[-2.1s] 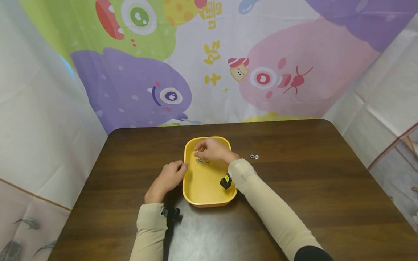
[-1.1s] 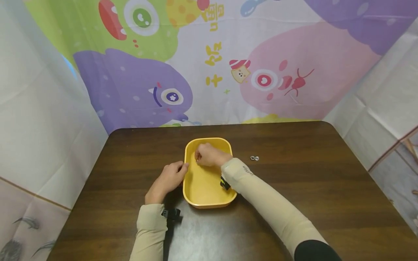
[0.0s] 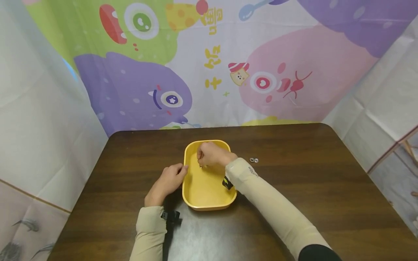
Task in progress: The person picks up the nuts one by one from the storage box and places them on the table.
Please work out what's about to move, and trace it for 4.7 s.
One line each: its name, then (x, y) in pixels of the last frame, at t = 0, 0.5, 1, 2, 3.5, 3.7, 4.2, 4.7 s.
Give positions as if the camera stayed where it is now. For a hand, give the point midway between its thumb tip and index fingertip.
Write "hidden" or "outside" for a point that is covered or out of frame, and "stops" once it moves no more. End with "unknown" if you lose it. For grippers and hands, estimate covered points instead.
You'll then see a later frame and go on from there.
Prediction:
small silver hex nut: hidden hidden (207, 155) (224, 150) (249, 154) (252, 155) (257, 156) (260, 158)
right hand: (198, 160) (199, 155) (205, 153) (221, 148) (246, 152) (249, 153) (254, 153) (256, 156)

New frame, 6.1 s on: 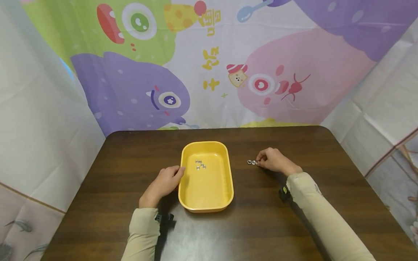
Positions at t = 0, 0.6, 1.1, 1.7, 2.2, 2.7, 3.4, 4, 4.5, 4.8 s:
right hand: (253, 162) (251, 153) (238, 145) (216, 143) (204, 145) (195, 149) (197, 163) (197, 165) (198, 168) (197, 164)

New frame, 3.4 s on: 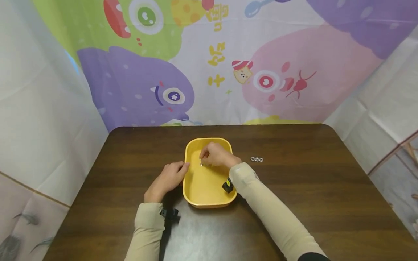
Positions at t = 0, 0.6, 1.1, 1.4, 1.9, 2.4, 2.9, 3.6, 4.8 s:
small silver hex nut: (202, 165) hidden hidden hidden (208, 150) (221, 145) (235, 143) (249, 147) (265, 158)
right hand: (201, 159) (201, 162) (201, 164) (201, 160) (205, 150) (220, 144) (232, 143) (246, 147) (261, 157)

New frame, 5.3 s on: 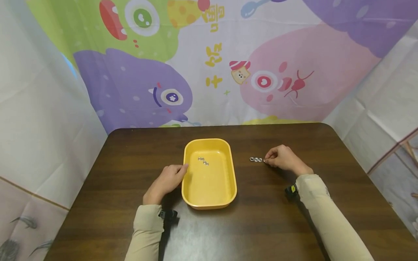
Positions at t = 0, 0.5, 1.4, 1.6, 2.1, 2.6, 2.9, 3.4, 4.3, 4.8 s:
right hand: (261, 159) (260, 159) (260, 159) (260, 158) (257, 151) (245, 145) (234, 142) (219, 138) (204, 142) (200, 145)

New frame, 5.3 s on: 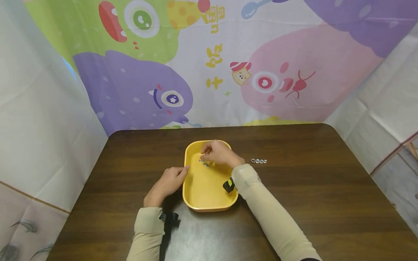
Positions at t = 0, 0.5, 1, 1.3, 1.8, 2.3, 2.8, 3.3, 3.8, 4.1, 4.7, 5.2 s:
small silver hex nut: (208, 166) (208, 167) (208, 167) (208, 166) (207, 160) (221, 151) (245, 148) (255, 148) (263, 153) (266, 158) (268, 161) (268, 162)
right hand: (200, 156) (204, 163) (206, 165) (207, 165) (206, 158) (219, 149) (241, 147) (251, 148) (259, 152) (262, 156) (264, 160) (264, 160)

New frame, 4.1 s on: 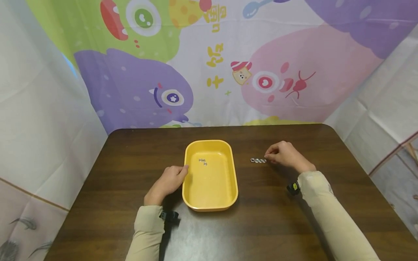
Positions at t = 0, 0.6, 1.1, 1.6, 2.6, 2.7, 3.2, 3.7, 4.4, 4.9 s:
right hand: (262, 155) (263, 160) (263, 160) (256, 150) (223, 141) (220, 140) (207, 145) (202, 148) (203, 158) (204, 161)

